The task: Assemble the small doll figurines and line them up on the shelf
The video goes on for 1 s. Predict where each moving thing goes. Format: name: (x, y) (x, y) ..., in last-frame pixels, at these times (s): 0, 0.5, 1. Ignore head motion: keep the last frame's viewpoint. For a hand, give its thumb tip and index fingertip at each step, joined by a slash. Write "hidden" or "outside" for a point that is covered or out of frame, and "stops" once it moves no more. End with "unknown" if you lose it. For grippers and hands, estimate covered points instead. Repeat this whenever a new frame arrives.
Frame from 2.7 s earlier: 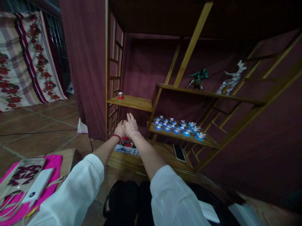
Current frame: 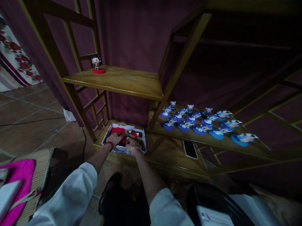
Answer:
right hand: (126, 144)/(126, 142) (124, 143)/(126, 136) (124, 143)/(125, 141)

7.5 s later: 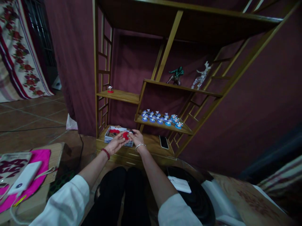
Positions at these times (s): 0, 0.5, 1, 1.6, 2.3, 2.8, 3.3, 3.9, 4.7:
small black-haired doll figurine: (131, 133) (133, 138) (135, 140) (135, 140) (134, 139) (131, 137) (128, 137) (128, 138) (135, 140)
round red figurine base: (126, 136) (127, 140) (126, 142) (127, 144) (127, 143) (126, 142) (125, 144) (126, 146) (132, 149)
left hand: (126, 139)/(126, 132) (127, 145)/(128, 135) (126, 149)/(126, 136) (127, 150)/(127, 136) (127, 149)/(127, 136) (125, 146)/(127, 136) (123, 145)/(127, 139) (121, 144)/(128, 144) (130, 149)/(133, 146)
right hand: (129, 133)/(131, 131) (131, 136)/(136, 134) (131, 143)/(135, 135) (132, 145)/(135, 134) (131, 144)/(133, 134) (130, 142)/(127, 132) (128, 141)/(122, 133) (128, 144)/(121, 136) (135, 146)/(129, 138)

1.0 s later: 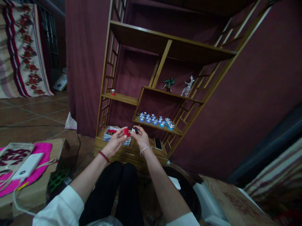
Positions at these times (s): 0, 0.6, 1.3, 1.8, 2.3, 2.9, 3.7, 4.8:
small black-haired doll figurine: (134, 131) (134, 129) (133, 128) (131, 126) (129, 124) (129, 125) (134, 128) (135, 127)
left hand: (127, 136)/(127, 128) (128, 135)/(128, 126) (128, 135)/(128, 126) (126, 133)/(128, 126) (125, 131)/(128, 128) (124, 130)/(129, 130) (130, 134)/(133, 133) (132, 136)/(131, 128)
right hand: (131, 132)/(134, 127) (132, 132)/(134, 125) (131, 131)/(133, 125) (130, 129)/(128, 122) (129, 128)/(125, 122) (129, 129)/(124, 123) (134, 132)/(130, 126) (134, 131)/(132, 125)

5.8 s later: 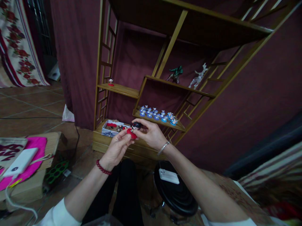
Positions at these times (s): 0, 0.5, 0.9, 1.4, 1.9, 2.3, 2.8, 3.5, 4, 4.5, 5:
small black-haired doll figurine: (136, 126) (135, 126) (133, 126) (134, 127) (135, 128) (135, 128) (135, 128) (136, 129) (133, 125) (126, 115) (124, 104)
round red figurine base: (132, 134) (131, 134) (130, 133) (130, 135) (130, 135) (130, 135) (131, 136) (132, 136) (129, 132) (124, 121) (122, 109)
left hand: (132, 135)/(133, 130) (131, 135)/(133, 130) (128, 135)/(130, 129) (128, 135)/(132, 130) (129, 136)/(132, 131) (129, 136)/(132, 131) (130, 135)/(133, 134) (131, 136)/(134, 133) (128, 134)/(129, 126) (123, 122)/(124, 117) (121, 109)/(123, 104)
right hand: (134, 131)/(131, 123) (134, 132)/(130, 122) (134, 132)/(129, 119) (131, 133)/(128, 122) (131, 133)/(129, 127) (131, 134)/(129, 128) (132, 134)/(130, 128) (133, 134)/(131, 129) (131, 132)/(129, 119) (125, 126)/(126, 118) (121, 113)/(123, 106)

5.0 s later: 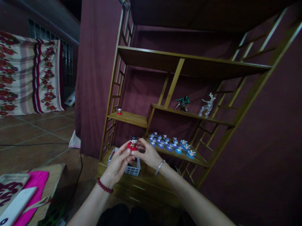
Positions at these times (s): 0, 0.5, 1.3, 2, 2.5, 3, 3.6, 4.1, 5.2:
small black-haired doll figurine: (134, 142) (133, 129) (133, 117) (133, 115) (133, 114) (132, 113) (129, 112) stops
round red figurine base: (132, 148) (133, 134) (132, 122) (133, 118) (132, 118) (131, 116) (129, 115) stops
left hand: (131, 149)/(132, 141) (132, 136)/(132, 130) (132, 122)/(132, 120) (131, 121)/(131, 116) (135, 123)/(130, 117) (135, 125)/(129, 116) (131, 126)/(127, 116) (129, 125)/(127, 116) (127, 125)/(128, 117)
right hand: (131, 153)/(133, 144) (130, 137)/(132, 132) (130, 124)/(132, 120) (131, 120)/(132, 116) (131, 118)/(133, 115) (129, 117)/(131, 114) (127, 116)/(129, 114) stops

